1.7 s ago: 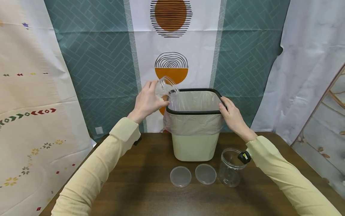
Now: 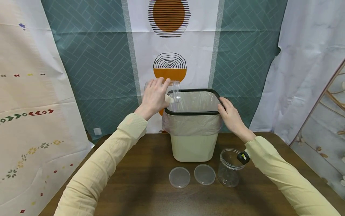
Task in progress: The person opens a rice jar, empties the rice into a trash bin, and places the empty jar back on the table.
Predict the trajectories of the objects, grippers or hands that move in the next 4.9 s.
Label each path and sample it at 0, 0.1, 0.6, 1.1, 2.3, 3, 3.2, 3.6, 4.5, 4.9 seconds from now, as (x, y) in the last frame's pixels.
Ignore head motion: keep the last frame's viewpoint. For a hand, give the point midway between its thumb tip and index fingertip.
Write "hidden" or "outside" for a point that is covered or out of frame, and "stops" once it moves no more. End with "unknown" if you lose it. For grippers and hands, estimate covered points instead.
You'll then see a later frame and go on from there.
clear plastic rice jar: (163, 92) (163, 92) (164, 91) (168, 90) (176, 91) (177, 93) (179, 91) (181, 91) (184, 89) (187, 94)
left hand: (166, 90) (166, 90) (168, 89) (170, 89) (183, 94) (182, 95) (186, 96) (190, 94) (192, 92) (190, 91)

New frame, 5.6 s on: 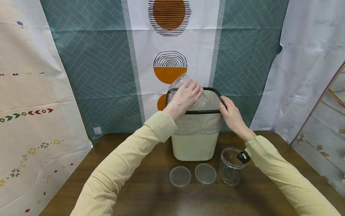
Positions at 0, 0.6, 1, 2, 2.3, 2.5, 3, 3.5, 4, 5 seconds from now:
clear plastic rice jar: (188, 92) (185, 89) (185, 93) (183, 89) (184, 90) (184, 89) (183, 86) (182, 90) (179, 87) (182, 85)
left hand: (194, 91) (193, 92) (191, 91) (193, 91) (190, 89) (190, 88) (187, 87) (185, 88) (184, 88) (189, 89)

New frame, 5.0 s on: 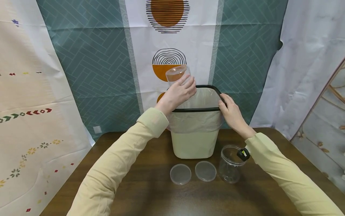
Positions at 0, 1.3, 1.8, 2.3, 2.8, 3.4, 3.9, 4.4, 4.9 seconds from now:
clear plastic rice jar: (181, 83) (188, 87) (192, 86) (194, 89) (196, 86) (192, 91) (198, 89) (202, 86) (203, 87)
left hand: (188, 87) (192, 84) (195, 88) (178, 79) (165, 96) stops
right hand: (219, 97) (210, 91) (198, 93) (199, 96) (202, 94) (199, 97) (200, 96) (201, 92) (199, 95)

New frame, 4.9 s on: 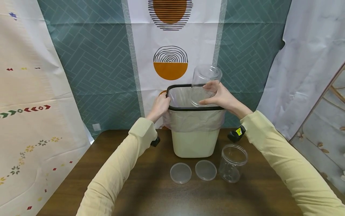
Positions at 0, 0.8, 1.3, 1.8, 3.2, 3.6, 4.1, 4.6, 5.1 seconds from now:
right hand: (201, 94) (201, 93) (201, 90) (208, 84) (211, 84) (209, 84) (208, 87) (209, 90) (205, 89)

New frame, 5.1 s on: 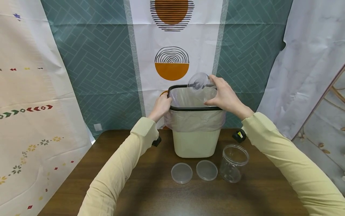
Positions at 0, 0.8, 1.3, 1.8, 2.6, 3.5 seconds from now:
clear plastic rice jar: (203, 88) (205, 88) (204, 87) (206, 87) (206, 82) (210, 87)
right hand: (206, 89) (208, 89) (203, 90) (207, 86) (207, 79) (210, 85)

